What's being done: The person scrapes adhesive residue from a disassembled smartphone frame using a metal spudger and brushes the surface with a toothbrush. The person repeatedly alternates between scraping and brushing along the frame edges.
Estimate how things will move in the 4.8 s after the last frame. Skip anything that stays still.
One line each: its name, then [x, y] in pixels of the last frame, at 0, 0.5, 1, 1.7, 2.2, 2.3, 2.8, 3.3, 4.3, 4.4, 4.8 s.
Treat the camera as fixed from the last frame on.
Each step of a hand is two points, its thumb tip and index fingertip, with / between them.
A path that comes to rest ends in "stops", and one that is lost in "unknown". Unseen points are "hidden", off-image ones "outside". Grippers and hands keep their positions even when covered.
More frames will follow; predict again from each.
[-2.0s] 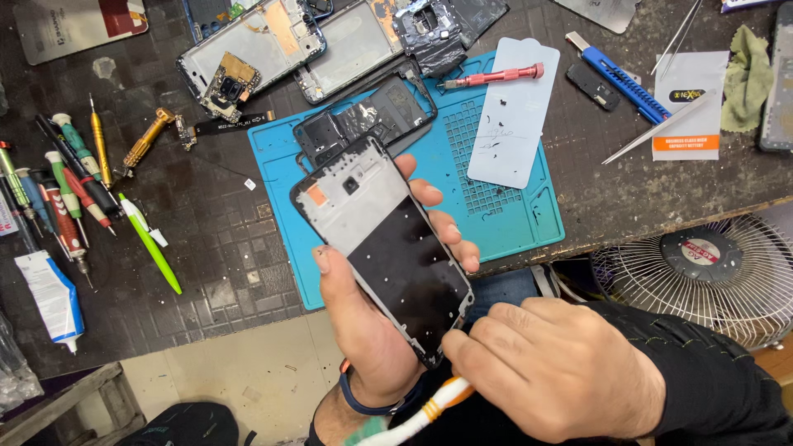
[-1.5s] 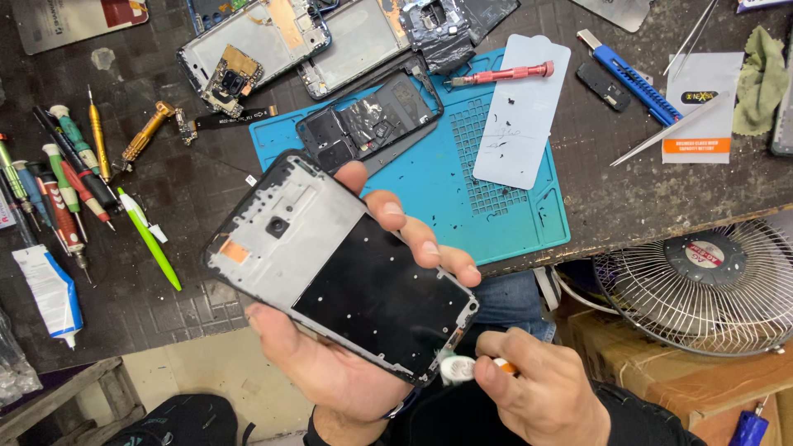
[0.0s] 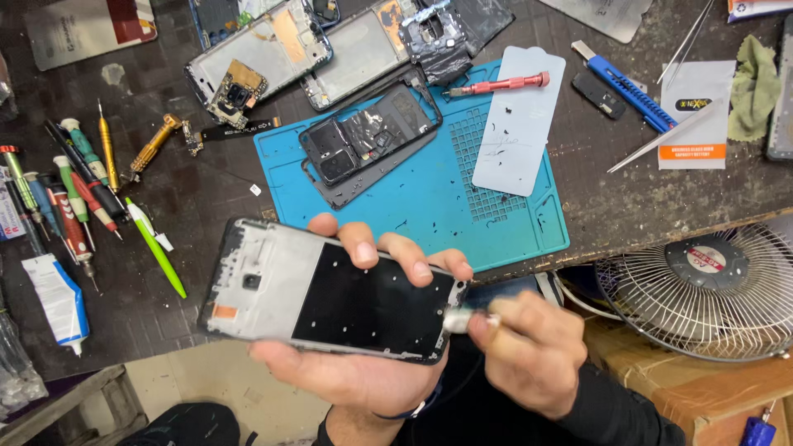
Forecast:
black and silver smartphone frame: [332, 294] [333, 283] [316, 274] [326, 279] [328, 283] [328, 285] [323, 303] [347, 288] [348, 282] [347, 284] [336, 282]
white and orange toothbrush: [492, 321] [492, 312] [482, 318] [534, 325] [520, 336] [520, 341] [508, 363] [507, 366] [498, 371] [497, 376] [614, 344]
left hand: [243, 348]/[332, 234] [238, 336]/[323, 223] [236, 342]/[322, 230] [233, 314]/[316, 204] [230, 317]/[317, 206] [229, 316]/[319, 209] [243, 395]/[328, 216] [271, 332]/[360, 206] [252, 321]/[361, 199] [249, 323]/[363, 198] [236, 317]/[354, 201]
right hand: [476, 323]/[470, 320] [471, 328]/[466, 329] [477, 330]/[465, 324] [517, 324]/[526, 306] [492, 323]/[497, 323] [495, 328]/[492, 331] [460, 344]/[462, 321] [486, 379]/[452, 340] [473, 365]/[456, 343] [465, 364]/[452, 344] [539, 333]/[553, 318]

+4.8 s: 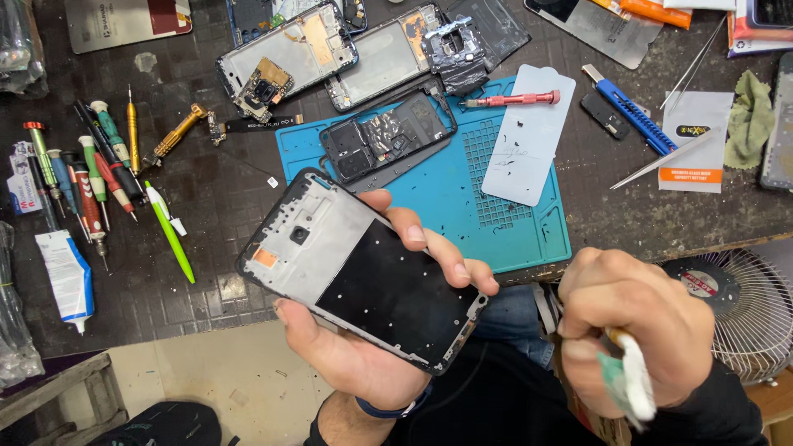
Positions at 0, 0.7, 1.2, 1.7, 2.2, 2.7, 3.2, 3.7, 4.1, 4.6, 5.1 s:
black and silver smartphone frame: [362, 270] [365, 268] [371, 263] [386, 252] [375, 250] [367, 251] [368, 253] [363, 242] [390, 220] [403, 232] [408, 230]
white and orange toothbrush: [623, 344] [471, 358] [484, 356] [464, 340] [504, 342] [555, 364] [492, 364] [615, 240] [726, 173] [695, 148] [695, 148]
metal tweezers (spudger): [662, 161] [662, 161] [662, 161] [662, 161] [662, 161] [662, 161] [662, 161] [662, 161] [662, 161] [678, 167] [629, 194]
left hand: [266, 294]/[383, 197] [298, 347]/[389, 220] [321, 330]/[389, 216] [335, 312]/[396, 209] [318, 308]/[386, 206] [274, 284]/[384, 222] [281, 304]/[388, 221] [324, 240]/[346, 177] [377, 237]/[356, 198] [396, 251]/[372, 230] [410, 248]/[371, 222]
right hand: [550, 333]/[565, 318] [476, 382]/[451, 352] [487, 366]/[451, 336] [478, 357]/[445, 328] [486, 354]/[449, 317] [530, 363]/[533, 340] [479, 375]/[452, 352] [601, 232]/[594, 197] [707, 178]/[706, 164] [650, 179]/[686, 183] [631, 218]/[630, 208]

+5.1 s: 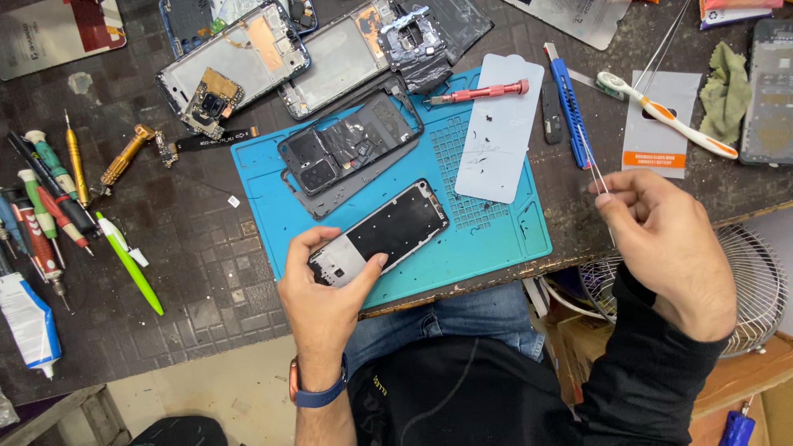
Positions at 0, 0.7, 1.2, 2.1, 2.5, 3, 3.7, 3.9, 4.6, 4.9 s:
metal tweezers (spudger): [600, 186] [497, 204] [493, 197] [499, 190] [477, 202] [495, 201] [490, 197] [452, 233] [482, 171] [486, 150]
right hand: [605, 201]/[604, 190] [492, 224]/[496, 218] [489, 221]/[495, 215] [480, 216]/[482, 216] [461, 228]/[464, 227] [474, 225]/[477, 224] [505, 231]/[496, 234] [462, 244]/[461, 224] [505, 197]/[517, 200] [541, 197]/[532, 189]

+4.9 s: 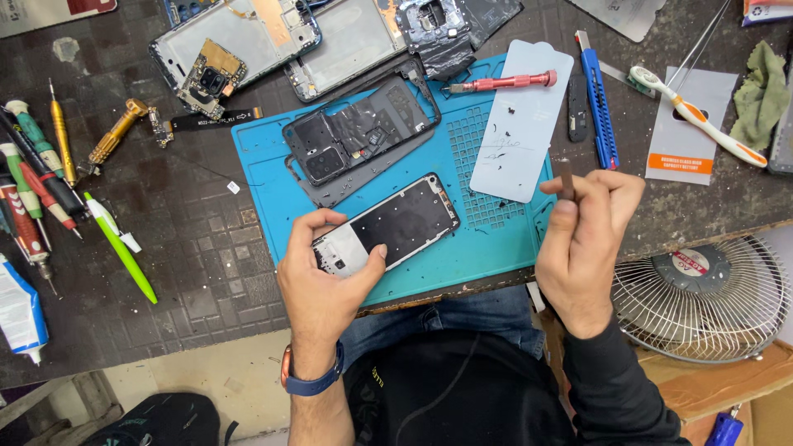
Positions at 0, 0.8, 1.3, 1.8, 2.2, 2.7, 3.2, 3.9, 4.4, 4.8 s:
black and silver smartphone frame: [385, 228] [409, 239] [370, 252] [373, 255] [374, 257] [371, 254] [369, 252] [372, 263] [370, 271] [365, 269]
metal tweezers (spudger): [567, 188] [525, 217] [516, 257] [503, 263] [498, 271] [470, 292] [486, 289] [501, 247] [464, 241] [495, 233]
left hand: [378, 248]/[338, 219] [438, 274]/[389, 209] [386, 281]/[351, 240] [391, 283]/[354, 250] [392, 285]/[357, 251] [385, 282]/[353, 246] [382, 277]/[347, 243] [397, 291]/[338, 273] [399, 299]/[338, 285] [392, 298]/[326, 280]
right hand: [565, 201]/[555, 190] [497, 230]/[499, 211] [493, 249]/[507, 241] [474, 254]/[493, 244] [467, 253]/[485, 250] [448, 257]/[462, 261] [456, 259]/[475, 258] [475, 239]/[482, 225] [446, 239]/[457, 228] [487, 233]/[493, 231]

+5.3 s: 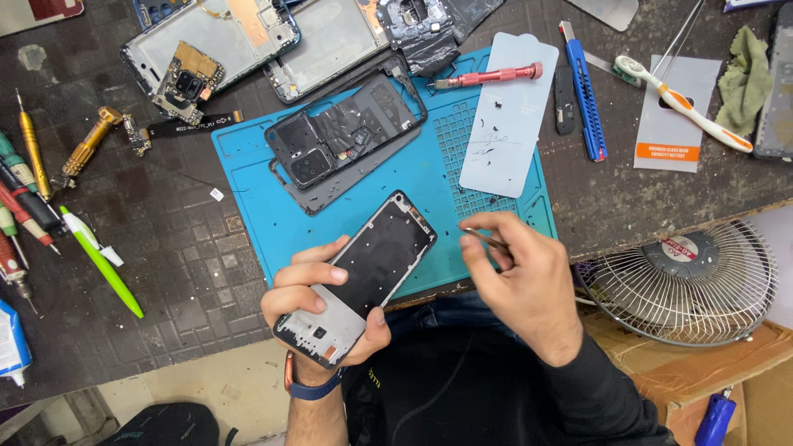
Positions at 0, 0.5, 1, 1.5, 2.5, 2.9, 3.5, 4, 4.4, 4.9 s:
metal tweezers (spudger): [493, 243] [459, 236] [460, 235] [522, 228] [514, 247] [501, 243] [496, 252] [485, 273] [483, 266] [503, 242]
left hand: [385, 307]/[317, 294] [397, 304]/[335, 296] [395, 305]/[331, 295] [371, 315]/[299, 295] [362, 285]/[338, 246] [360, 286]/[337, 248] [362, 287]/[337, 248] [359, 289]/[337, 253] [353, 282]/[332, 243] [352, 282]/[331, 241]
right hand: [465, 240]/[471, 227] [441, 237]/[453, 233] [446, 240]/[456, 235] [507, 240]/[501, 251] [483, 237]/[489, 225] [471, 236]/[476, 226] [464, 239]/[469, 235] [449, 250]/[452, 243] [454, 238]/[448, 238] [467, 226]/[471, 222]

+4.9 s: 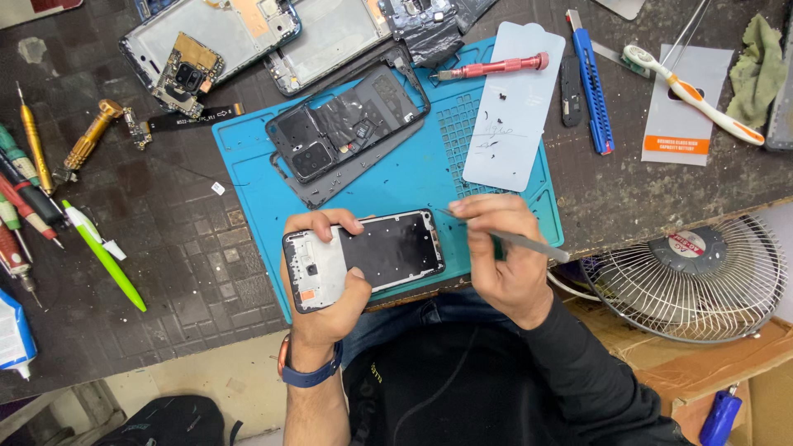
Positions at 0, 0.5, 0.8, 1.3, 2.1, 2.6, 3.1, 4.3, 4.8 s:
black and silver smartphone frame: [363, 260] [341, 272] [310, 291] [321, 303] [339, 318] [343, 327] [331, 337] [341, 369] [302, 383]
white and orange toothbrush: [691, 95] [691, 95] [687, 96] [564, 320] [500, 375] [505, 380] [523, 355] [502, 367] [562, 358]
metal tweezers (spudger): [506, 237] [448, 191] stops
left hand: [352, 277]/[330, 235] [313, 279]/[306, 212] [247, 294]/[286, 259] [200, 338]/[256, 238] [223, 351]/[271, 246] [220, 363]/[269, 250] [210, 391]/[252, 264] outside/[270, 343] outside/[192, 388]
right hand: [469, 220]/[473, 217] [538, 165]/[551, 142] [668, 118]/[687, 104] [535, 301]/[547, 298] [447, 371]/[447, 365] [473, 381]/[464, 370] [487, 346]/[469, 356] [464, 357]/[436, 360] [522, 335]/[528, 344]

